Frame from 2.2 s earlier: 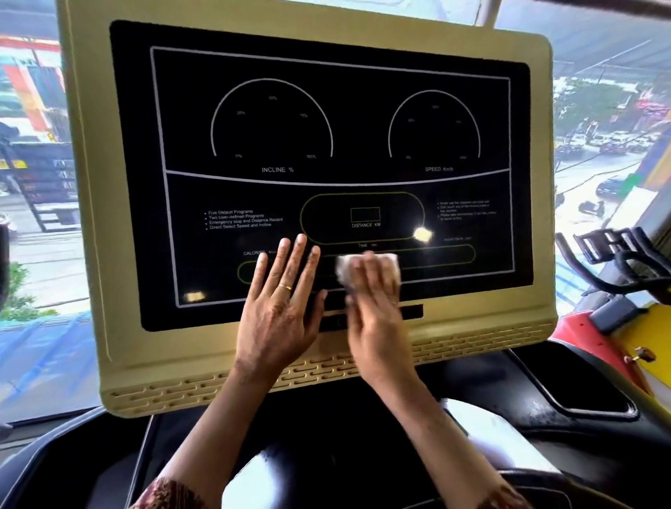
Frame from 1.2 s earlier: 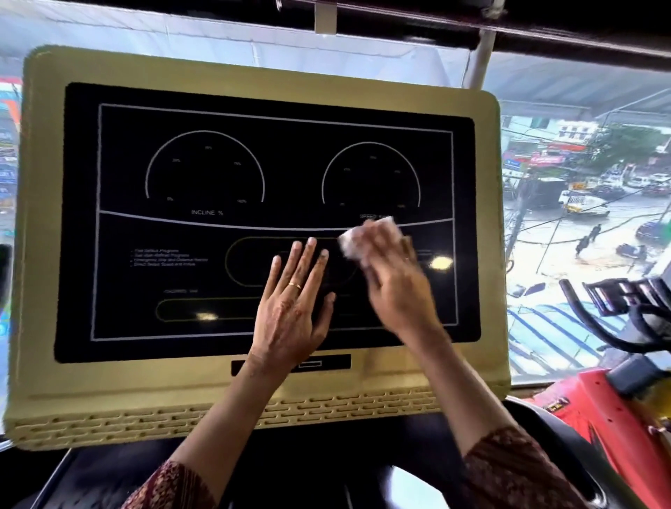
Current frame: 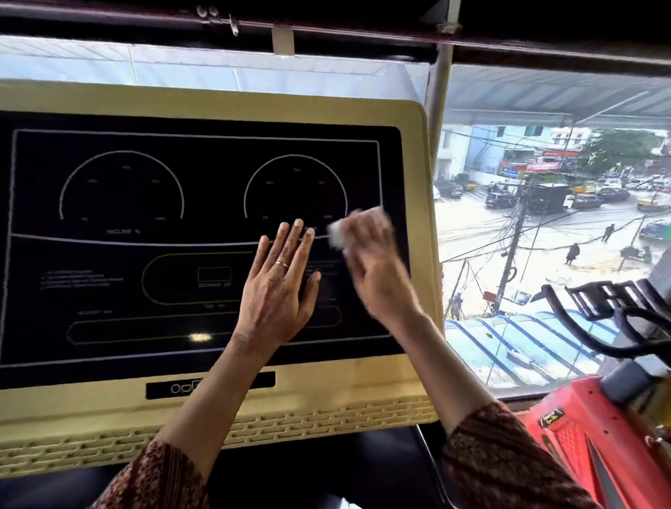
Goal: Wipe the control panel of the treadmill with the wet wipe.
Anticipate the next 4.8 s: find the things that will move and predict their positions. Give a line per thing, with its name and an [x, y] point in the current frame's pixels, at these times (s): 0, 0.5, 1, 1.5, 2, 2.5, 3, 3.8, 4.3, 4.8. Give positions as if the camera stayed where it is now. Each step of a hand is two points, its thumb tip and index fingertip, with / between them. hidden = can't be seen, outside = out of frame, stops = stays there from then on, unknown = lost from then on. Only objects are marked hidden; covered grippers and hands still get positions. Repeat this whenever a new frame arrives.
white wet wipe: [356, 229] [408, 196] [402, 141] [403, 129] [395, 137] [376, 174] [370, 214] [323, 171] [313, 163] [296, 156]
left hand: [314, 266]/[302, 225] [358, 207]/[344, 170] [356, 205]/[342, 169] [353, 154]/[336, 115] [335, 154]/[316, 120] [335, 153]/[317, 121] [334, 154]/[318, 122] [206, 212]/[194, 174] [204, 219]/[192, 180] [202, 220]/[192, 183]
right hand: [346, 253]/[347, 221] [405, 214]/[404, 191] [400, 163]/[402, 137] [398, 146]/[401, 117] [393, 143]/[390, 115] [375, 190]/[371, 164] [362, 240]/[358, 210] [326, 189]/[326, 160] [312, 182]/[312, 154] [292, 183]/[296, 154]

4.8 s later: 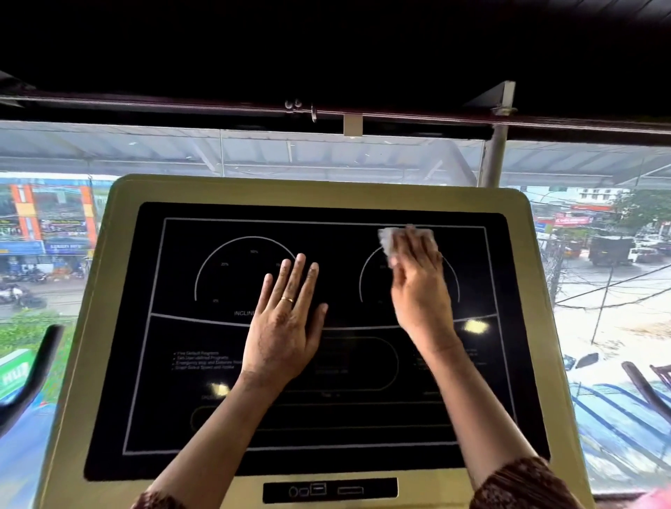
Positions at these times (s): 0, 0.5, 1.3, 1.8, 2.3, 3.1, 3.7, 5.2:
white wet wipe: [405, 240] [390, 252] [219, 297] [222, 284] [186, 246] [151, 198] [254, 195] [390, 279]
left hand: [319, 303]/[309, 265] [315, 304]/[306, 268] [199, 331]/[189, 282] [199, 331]/[186, 283] [158, 276]/[147, 236] [160, 255]/[144, 211] [221, 264]/[201, 223] [303, 294]/[290, 253]
right hand: [400, 266]/[403, 238] [381, 271]/[386, 247] [216, 318]/[210, 285] [227, 297]/[220, 267] [189, 268]/[176, 241] [151, 213]/[138, 178] [249, 207]/[244, 185] [383, 304]/[387, 271]

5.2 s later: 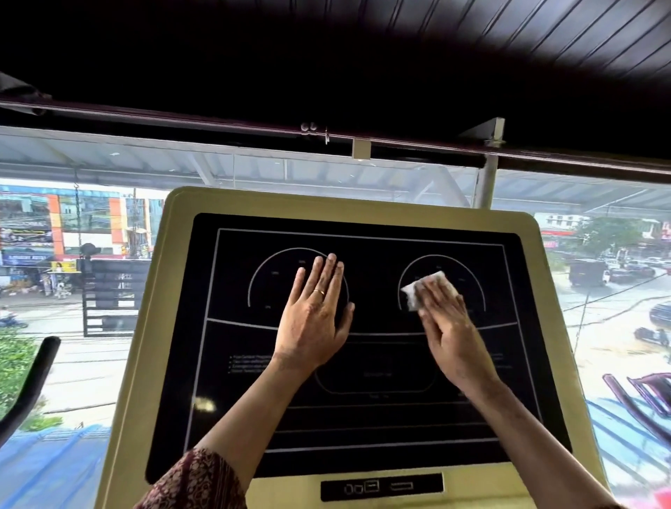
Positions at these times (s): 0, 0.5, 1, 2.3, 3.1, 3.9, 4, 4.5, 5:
white wet wipe: [426, 290] [413, 237] [407, 251] [476, 232] [459, 298] [462, 234] [463, 218] [497, 285] [494, 282]
left hand: [348, 302]/[333, 264] [348, 302]/[334, 264] [348, 301]/[333, 264] [390, 273]/[374, 240] [389, 276]/[373, 244] [437, 270]/[417, 235] [442, 268]/[420, 233] [464, 283]/[444, 247] [464, 284]/[444, 248]
right hand: [421, 312]/[423, 283] [411, 257]/[406, 234] [397, 272]/[400, 244] [471, 244]/[471, 222] [458, 321]/[448, 293] [455, 247]/[448, 220] [467, 226]/[458, 202] [494, 305]/[479, 277] [498, 295]/[484, 269]

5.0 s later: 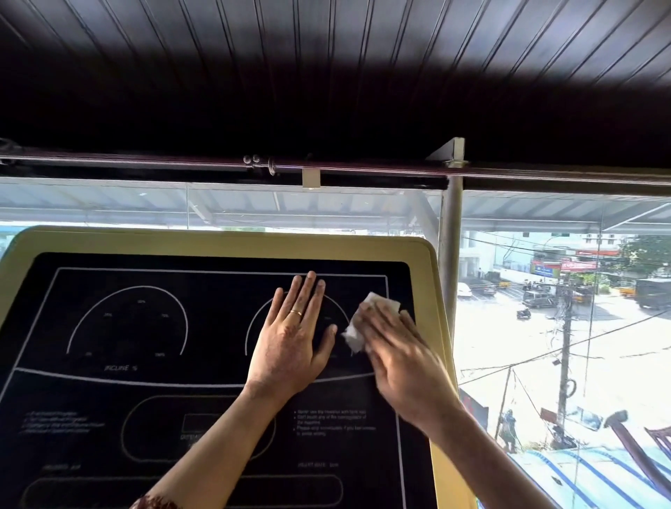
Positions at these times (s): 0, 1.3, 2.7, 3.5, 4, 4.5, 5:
white wet wipe: [369, 320] [426, 362] outside outside outside outside outside
left hand: [331, 322]/[316, 281] [332, 367]/[322, 327] outside outside outside outside outside/[22, 496]
right hand: [370, 335]/[361, 304] [421, 387]/[428, 355] outside outside outside outside outside/[113, 486]

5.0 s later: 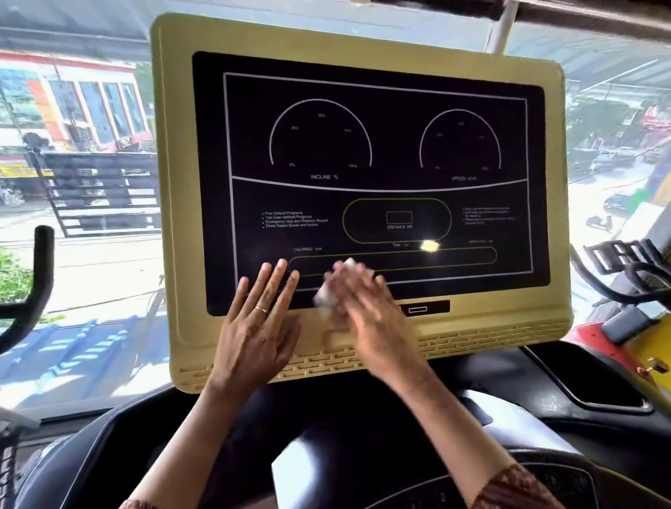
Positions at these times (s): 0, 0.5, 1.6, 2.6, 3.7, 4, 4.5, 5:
white wet wipe: [340, 288] [372, 248] [402, 295] [320, 489] [347, 482] [394, 431] [427, 418] [541, 437]
left hand: [295, 310]/[288, 268] [294, 309]/[283, 268] [293, 311]/[283, 269] [286, 401]/[286, 357] [309, 453]/[306, 419] [376, 441]/[354, 402] [468, 438]/[428, 404] [547, 430]/[489, 393]
right hand: [360, 301]/[353, 259] [375, 267]/[380, 228] [383, 327]/[391, 280] [319, 484]/[297, 455] [349, 471]/[330, 460] [396, 445]/[378, 437] [437, 417]/[421, 413] [542, 434]/[518, 418]

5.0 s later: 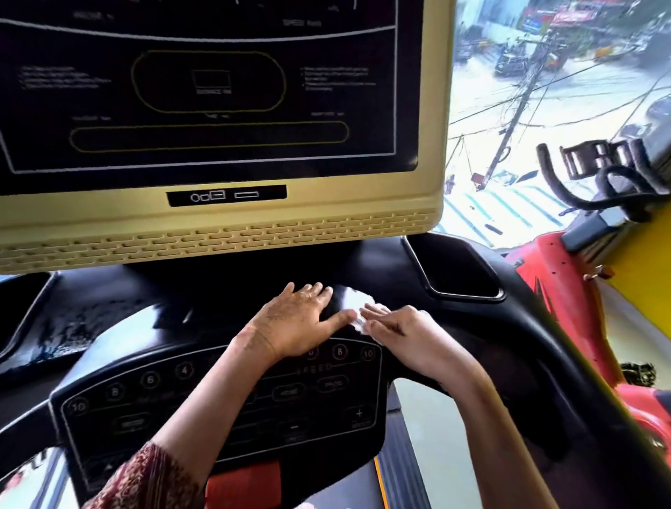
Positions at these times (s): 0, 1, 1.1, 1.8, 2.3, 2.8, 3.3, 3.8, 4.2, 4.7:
white wet wipe: [363, 319] [410, 303] [435, 316] [436, 288] [485, 277] [491, 316] [361, 279] [148, 290] [86, 301] [45, 324]
left hand: [354, 311]/[331, 281] [394, 306]/[375, 276] [398, 308]/[378, 275] [417, 305]/[412, 267] [415, 302]/[410, 264] [416, 301]/[410, 266] [337, 270]/[331, 262] [105, 305]/[119, 312] [7, 350]/outside [7, 354]/outside
right hand: [360, 316]/[351, 303] [419, 321]/[402, 300] [444, 341]/[421, 318] [445, 303]/[442, 311] [480, 280]/[474, 264] [495, 339]/[489, 340] [357, 280]/[353, 296] [145, 281]/[138, 290] [74, 316]/[75, 292] [50, 325]/[35, 300]

